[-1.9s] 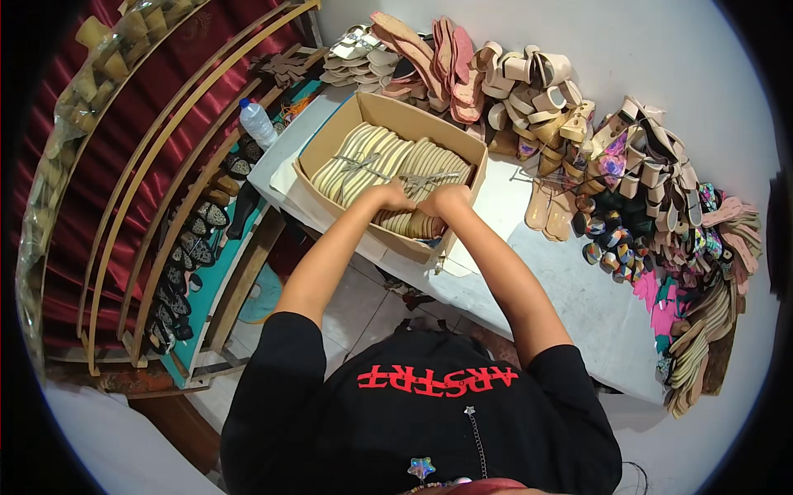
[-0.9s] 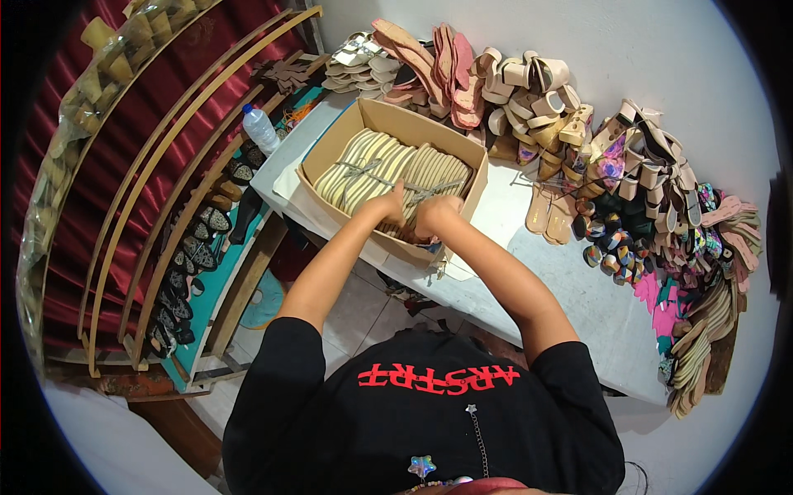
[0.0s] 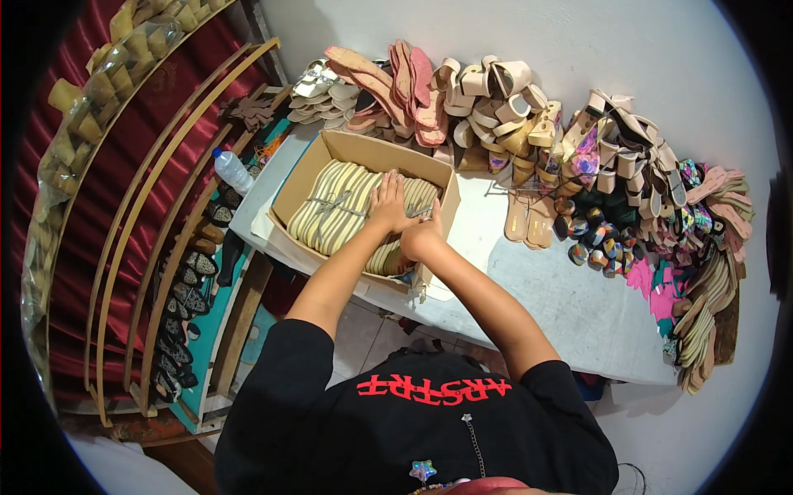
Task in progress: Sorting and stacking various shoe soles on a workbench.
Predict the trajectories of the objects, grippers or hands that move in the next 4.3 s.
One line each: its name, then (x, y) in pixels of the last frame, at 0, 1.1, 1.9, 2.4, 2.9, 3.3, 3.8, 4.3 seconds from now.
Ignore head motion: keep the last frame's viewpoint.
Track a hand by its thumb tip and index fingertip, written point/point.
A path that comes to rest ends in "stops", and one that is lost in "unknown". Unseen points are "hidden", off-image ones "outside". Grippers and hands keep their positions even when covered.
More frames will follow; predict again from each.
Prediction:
left hand: (425, 221)/(397, 177) (618, 285)/(611, 245) (629, 379)/(623, 353) (623, 369)/(613, 346) (659, 355)/(650, 337) (675, 334)/(664, 322) (675, 323)/(665, 316) (686, 336)/(679, 315)
right hand: (407, 252)/(412, 241) (635, 312)/(637, 307) (638, 360)/(639, 355) (638, 359)/(639, 354) (668, 348)/(668, 344) (688, 345)/(688, 341) (685, 355)/(687, 354) (677, 351)/(678, 363)

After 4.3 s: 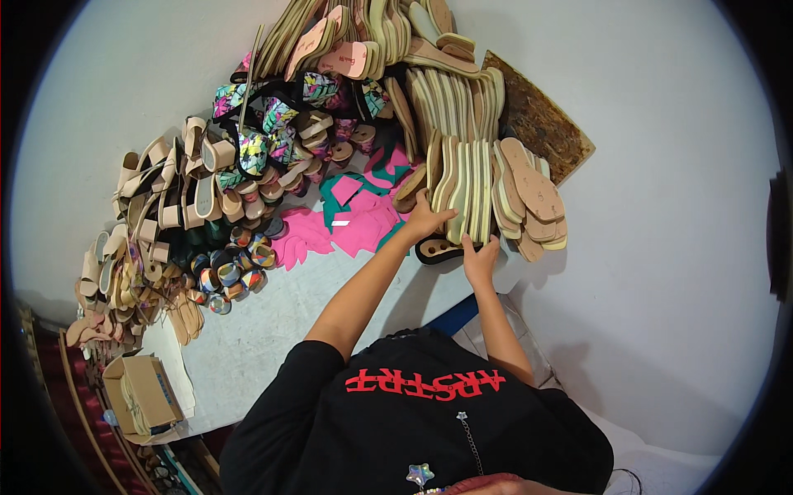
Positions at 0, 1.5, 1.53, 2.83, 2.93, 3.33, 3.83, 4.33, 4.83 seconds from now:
left hand: (456, 211)/(427, 193) (473, 212)/(437, 181) (472, 212)/(437, 181) (452, 206)/(436, 198) (451, 207)/(435, 199) (467, 212)/(446, 196) (453, 210)/(430, 193) (307, 115)/(299, 106) (246, 101)/(233, 91)
right hand: (464, 237)/(495, 236) (502, 216)/(517, 192) (505, 213)/(521, 189) (462, 212)/(490, 210) (460, 209)/(493, 206) (474, 200)/(492, 208) (454, 204)/(487, 189) (387, 134)/(418, 101) (340, 66)/(384, 55)

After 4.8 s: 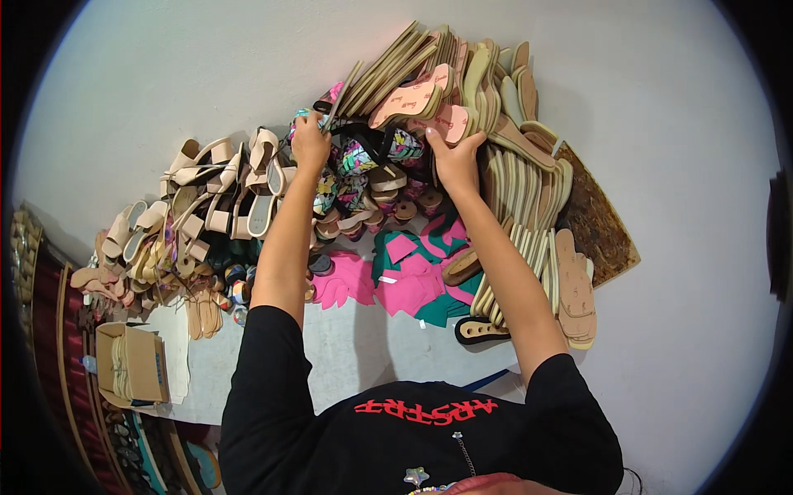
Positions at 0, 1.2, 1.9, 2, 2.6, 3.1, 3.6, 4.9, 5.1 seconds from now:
beige sole: (342, 95) (353, 60) (271, 47) (237, 75) (285, 333) (283, 337) (292, 351) (315, 361) (317, 355)
beige sole: (379, 68) (378, 58) (331, 49) (311, 58) (339, 338) (368, 338) (357, 349) (319, 362) (321, 356)
beige sole: hidden (387, 64) (324, 41) (307, 45) (358, 336) (380, 349) (369, 358) (383, 344) (383, 344)
left hand: (326, 131)/(316, 116) (348, 102)/(344, 84) (296, 85)/(279, 73) (279, 101)/(260, 92) (308, 355)/(304, 337) (291, 340)/(301, 344) (286, 348)/(307, 350) (315, 355)/(325, 347) (321, 351)/(325, 339)
right hand: (432, 130)/(474, 129) (431, 130)/(462, 102) (420, 147)/(452, 114) (411, 156)/(444, 123) (397, 287)/(373, 279) (405, 340)/(421, 336) (378, 369)/(382, 330) (325, 372)/(333, 353) (328, 371)/(334, 350)

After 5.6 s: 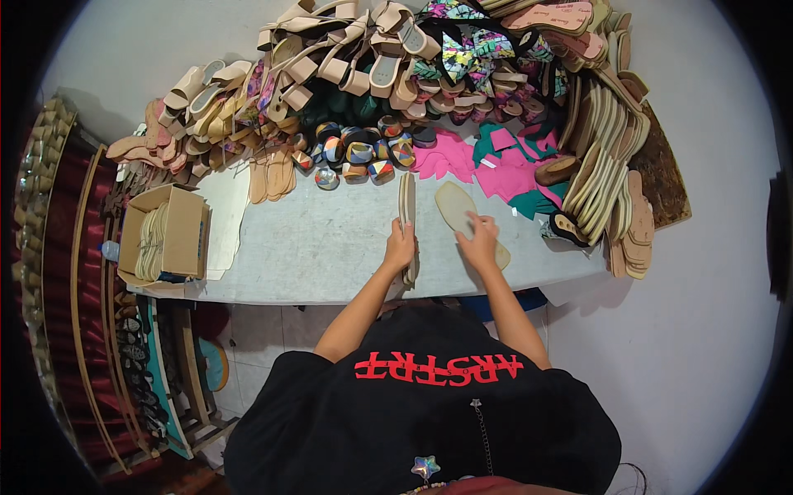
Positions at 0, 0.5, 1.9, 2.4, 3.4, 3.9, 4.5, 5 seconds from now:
beige sole: (403, 228) (412, 224) (430, 199) (433, 204) (427, 204) (422, 201) (409, 213) (410, 215)
beige sole: (410, 228) (419, 224) (435, 199) (438, 204) (431, 204) (427, 201) (414, 213) (415, 215)
beige sole: (470, 224) (454, 219) (440, 199) (443, 204) (437, 203) (433, 201) (419, 213) (420, 215)
beige sole: hidden hidden outside outside outside outside (501, 177) (480, 208)
beige sole: hidden hidden hidden hidden hidden outside (498, 190) (478, 218)
beige sole: hidden hidden hidden hidden hidden outside (501, 189) (480, 218)
left hand: (411, 223)/(407, 222) (419, 219)/(421, 224) (439, 193)/(435, 195) (441, 202)/(429, 199) (434, 203)/(433, 206) (430, 198)/(428, 201) (420, 220)/(404, 208) (423, 220)/(409, 214)
right hand: (459, 236)/(468, 216) (452, 233)/(455, 227) (493, 87)/(492, 70) (508, 16)/outside outside outside (463, 162)/(467, 163) (466, 230)/(480, 193)

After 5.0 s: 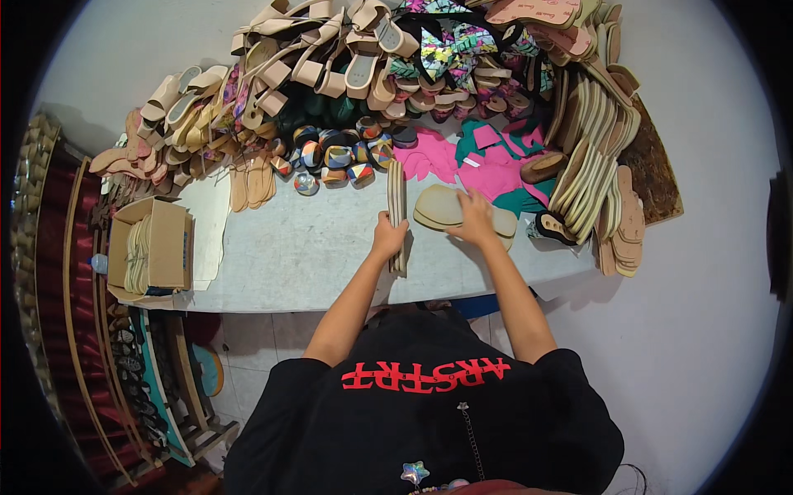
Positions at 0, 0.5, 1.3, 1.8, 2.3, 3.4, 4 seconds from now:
beige sole: (393, 217) (391, 217) (373, 225) (383, 225) stops
beige sole: (398, 217) (395, 217) (378, 225) (388, 225) stops
beige sole: (403, 217) (400, 217) (383, 224) (392, 225) stops
beige sole: (463, 210) (467, 203) (416, 232) (416, 237) (416, 237) hidden hidden
beige sole: (462, 218) (459, 213) (466, 210) (471, 204) (429, 222) (423, 225) (443, 215)
left hand: (405, 222)/(392, 216) (401, 222)/(391, 217) (385, 230)/(377, 225) (398, 228)/(390, 223) (396, 230)/(388, 225) stops
right hand: (450, 230)/(463, 192) (474, 227)/(494, 209) (426, 245)/(446, 219) (476, 228)/(496, 209) (423, 247)/(447, 231) (418, 253)/(441, 237) (436, 243)/(461, 236)

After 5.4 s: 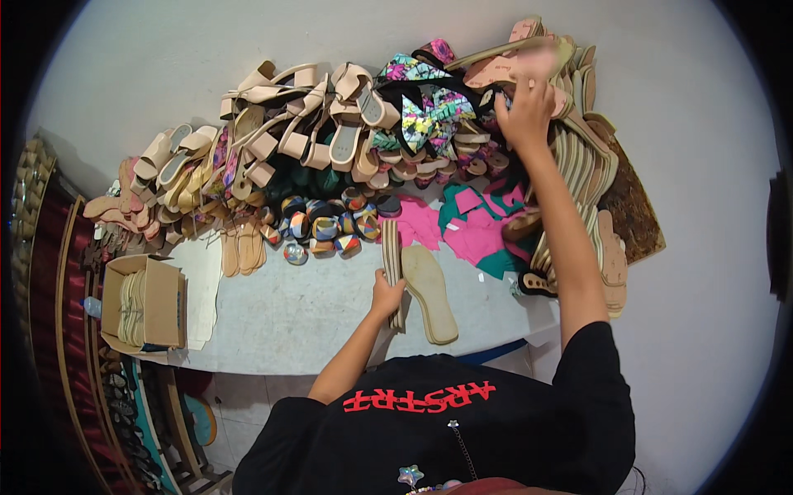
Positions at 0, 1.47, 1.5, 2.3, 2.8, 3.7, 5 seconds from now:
beige sole: (388, 273) (387, 278) (386, 278) (385, 277) (366, 273) (348, 295) (339, 306)
beige sole: (392, 273) (392, 278) (390, 278) (389, 276) (372, 273) (353, 295) (344, 306)
beige sole: (395, 273) (396, 278) (394, 277) (393, 276) (375, 273) (357, 294) (348, 305)
bunch of pink and beige soles: (513, 66) (505, 60) (501, 59) (489, 23) (410, 154) (397, 286) (386, 282)
left hand: (402, 282)/(388, 274) (400, 286)/(388, 278) (400, 287)/(388, 279) (395, 285)/(387, 279) (381, 284)/(373, 276) (363, 300)/(354, 293) (351, 297)/(347, 301)
right hand: (501, 99)/(515, 78) (504, 54)/(505, 44) (502, 55)/(504, 46) (490, 28)/(492, 10) (439, 199)/(434, 168) (406, 276)/(418, 264) (385, 312)/(399, 294)

